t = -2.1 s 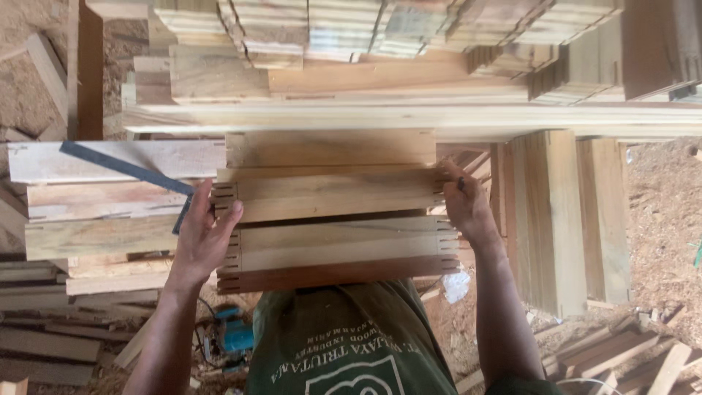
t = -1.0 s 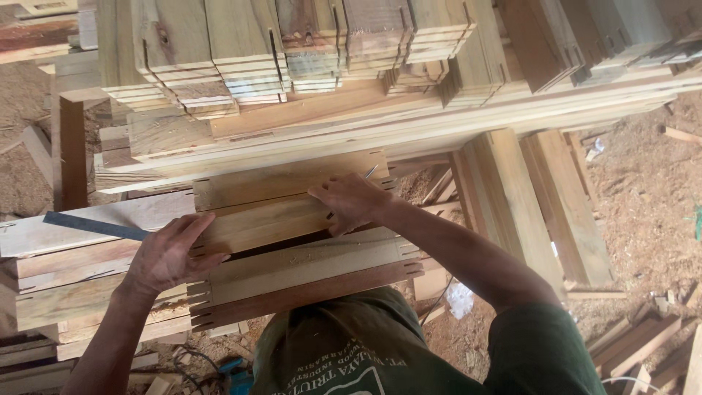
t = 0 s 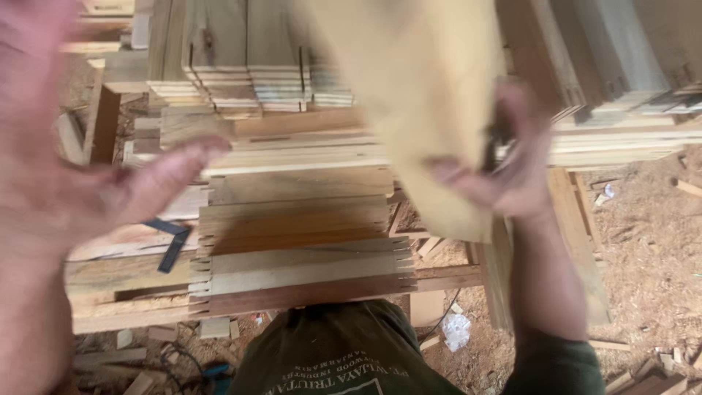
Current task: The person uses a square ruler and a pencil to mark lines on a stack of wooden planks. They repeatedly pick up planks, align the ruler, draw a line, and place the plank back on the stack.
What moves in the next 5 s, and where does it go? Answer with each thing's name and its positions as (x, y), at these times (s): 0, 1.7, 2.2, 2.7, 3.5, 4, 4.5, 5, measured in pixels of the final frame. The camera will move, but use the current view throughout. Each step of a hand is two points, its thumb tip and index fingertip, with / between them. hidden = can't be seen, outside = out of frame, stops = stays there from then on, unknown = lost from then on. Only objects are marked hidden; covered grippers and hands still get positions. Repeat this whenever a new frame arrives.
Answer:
pale plank with grey streak: (305, 257) (305, 257) (305, 257) (305, 257) (290, 225) (293, 216) stops
cream slotted plank: (305, 276) (305, 276) (305, 276) (305, 276) (305, 276) (305, 276) (293, 281) (382, 113)
reddish-brown slotted plank: (305, 295) (305, 295) (305, 295) (305, 295) (305, 295) (305, 295) (290, 305) (345, 135)
left hand: (223, 157)/(201, 94) (192, 222)/(175, 204) (200, 230)/(192, 216) (184, 245)/(190, 235) (178, 231)/(179, 220) (240, 315)/(218, 254) (243, 310)/(248, 263) (331, 268)/(261, 166)

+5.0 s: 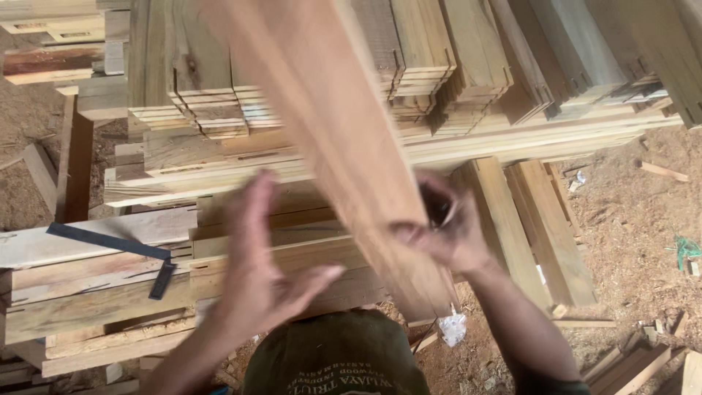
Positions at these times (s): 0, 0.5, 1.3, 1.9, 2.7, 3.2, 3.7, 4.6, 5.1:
dark metal square ruler: (121, 244) (121, 244) (121, 244) (121, 244) (121, 244) (121, 244) (101, 220) (120, 274) (120, 274)
cream slotted plank: (367, 121) (284, 97) (242, 25) outside outside outside (223, 50) stops
reddish-brown slotted plank: (335, 143) (330, 103) (252, 25) (165, 27) (139, 35) (153, 56) stops
whitish-pink slotted plank: (93, 234) (93, 234) (93, 234) (93, 234) (93, 234) (93, 234) (93, 234) (93, 234) (42, 225)
left hand: (335, 264)/(267, 176) (367, 153)/(311, 64) outside outside (101, 24)/(101, 6) unknown
right hand: (397, 232)/(394, 183) (355, 20)/(324, 17) outside (257, 47)/(272, 8) (285, 38)/outside (282, 28)/outside (313, 65)/(306, 43) (225, 217)/(238, 203) (211, 223)/(236, 215)

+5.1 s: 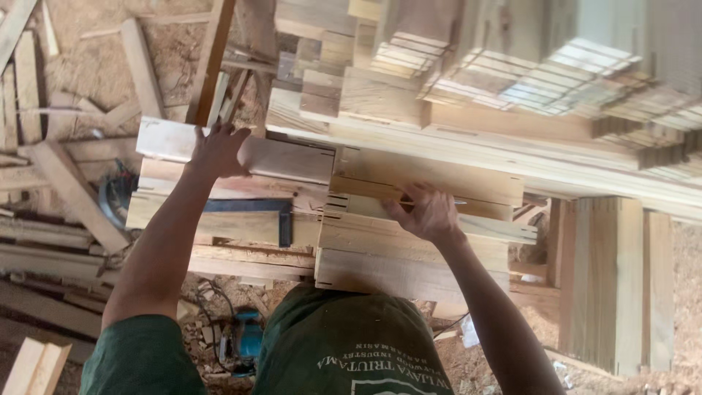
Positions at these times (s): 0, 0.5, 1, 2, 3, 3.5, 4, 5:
pale plank with grey streak: (428, 219) (428, 219) (428, 219) (428, 219) (428, 219) (428, 219) (437, 204) (442, 227)
olive-yellow slotted plank: (629, 285) (629, 285) (629, 285) outside (446, 260) (447, 232) (438, 230) (452, 249)
left hand: (257, 178)/(255, 121) (256, 171)/(248, 127) (301, 217)/(293, 183) (564, 363)/(570, 325) (413, 267)/(413, 249) (362, 194)/(334, 174) (354, 209)/(337, 195) (351, 234)/(336, 214)
right hand: (385, 199)/(400, 195) (395, 197)/(400, 184) (570, 247)/(582, 248) (673, 354)/(664, 330) (564, 263)/(558, 258) (518, 200)/(518, 194) unknown

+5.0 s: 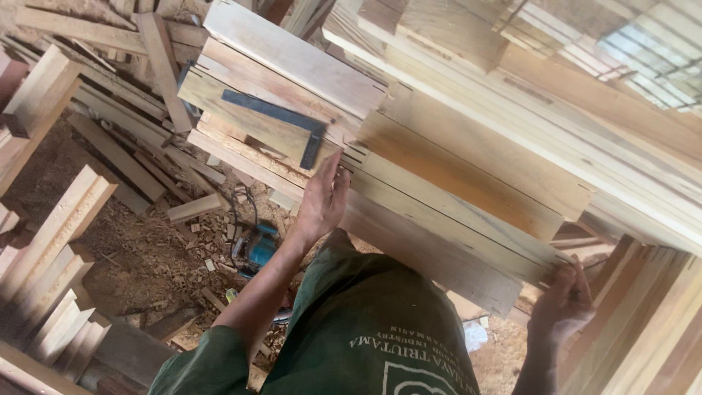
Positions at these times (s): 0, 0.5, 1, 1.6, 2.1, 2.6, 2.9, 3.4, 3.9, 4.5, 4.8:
pale plank with grey streak: (452, 206) (454, 216) (452, 224) (471, 235) (469, 224) (446, 200) (433, 195) (429, 198) (434, 199) (443, 222) (462, 231)
olive-yellow slotted plank: (444, 227) (441, 234) (428, 237) (437, 244) (446, 241) (441, 223) (432, 219) (427, 222) (432, 223) (425, 238) (431, 243)
left hand: (345, 170)/(340, 146) (344, 177)/(335, 152) (331, 183)/(334, 160) (341, 189)/(346, 171) (347, 182)/(349, 160) (335, 168)/(341, 148) (329, 165)/(333, 144) (328, 165)/(331, 145) (330, 170)/(335, 150) (315, 181)/(327, 167) (323, 185)/(335, 170)
right hand: (570, 272)/(574, 257) (559, 293)/(558, 282) (543, 303)/(545, 292) (541, 303)/(544, 293) (554, 298)/(556, 291) (563, 288)/(549, 295) (558, 285)/(539, 299) (555, 285)/(537, 307) (554, 287)/(538, 299) (548, 301)/(533, 317) (549, 308)/(541, 302)

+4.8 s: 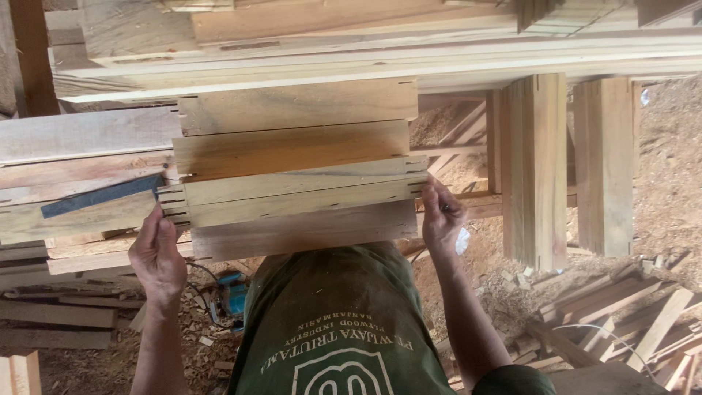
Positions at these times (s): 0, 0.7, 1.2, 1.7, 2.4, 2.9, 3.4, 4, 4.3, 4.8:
pale plank with grey streak: (294, 179) (307, 176) (322, 147) (315, 151) outside outside hidden hidden hidden hidden
whitish-pink slotted plank: (86, 134) (86, 134) (86, 134) (86, 134) (86, 134) (86, 134) (86, 134) (75, 114) (76, 146) (144, 169)
left hand: (162, 221)/(165, 200) (168, 213)/(172, 195) (193, 182)/(184, 170) (207, 178)/(200, 170) (154, 188)/(153, 175) (124, 237)/(121, 225) (137, 197)/(120, 191) (69, 144)/(22, 77) (48, 163)/(28, 127) (147, 199)/(93, 137)
right hand: (430, 186)/(424, 185) (435, 181)/(429, 172) (447, 143)/(446, 132) (362, 165)/(368, 126) unknown

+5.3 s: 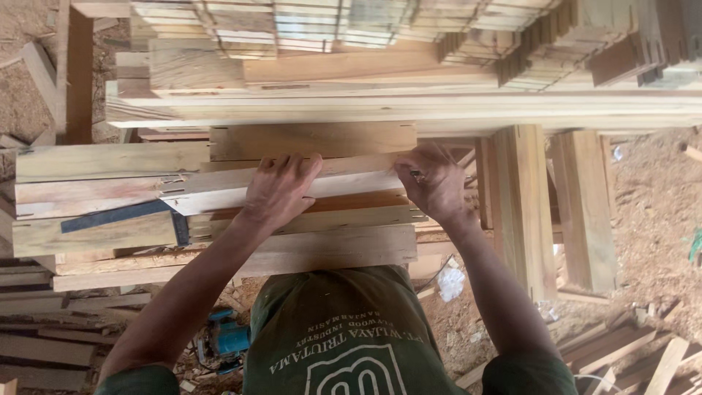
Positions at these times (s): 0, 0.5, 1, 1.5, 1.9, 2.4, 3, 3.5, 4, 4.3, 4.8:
whitish-pink slotted plank: (287, 183) (306, 187) (307, 198) (309, 206) (317, 202) (314, 187) stops
pale yellow-green slotted plank: (112, 160) (112, 160) (112, 160) (112, 160) (112, 160) (112, 160) (106, 135) (97, 138) outside (200, 272) (310, 254)
left hand: (310, 199)/(309, 164) (324, 202)/(315, 183) (322, 213)/(318, 195) (312, 242)/(317, 187) (316, 230)/(323, 190) (260, 193)/(244, 149) (125, 145)/(97, 105) (125, 140)/(89, 136) outside (224, 278)/(184, 270) (318, 260)/(298, 240)
right hand: (399, 163)/(399, 166) (398, 184)/(396, 181) (438, 175)/(436, 178) (432, 215)/(423, 211) (432, 211)/(426, 202) (365, 197)/(380, 160) (299, 203)/(300, 156) (301, 211)/(305, 164) (296, 219)/(304, 170) (391, 186)/(392, 177) (428, 241)/(426, 233)

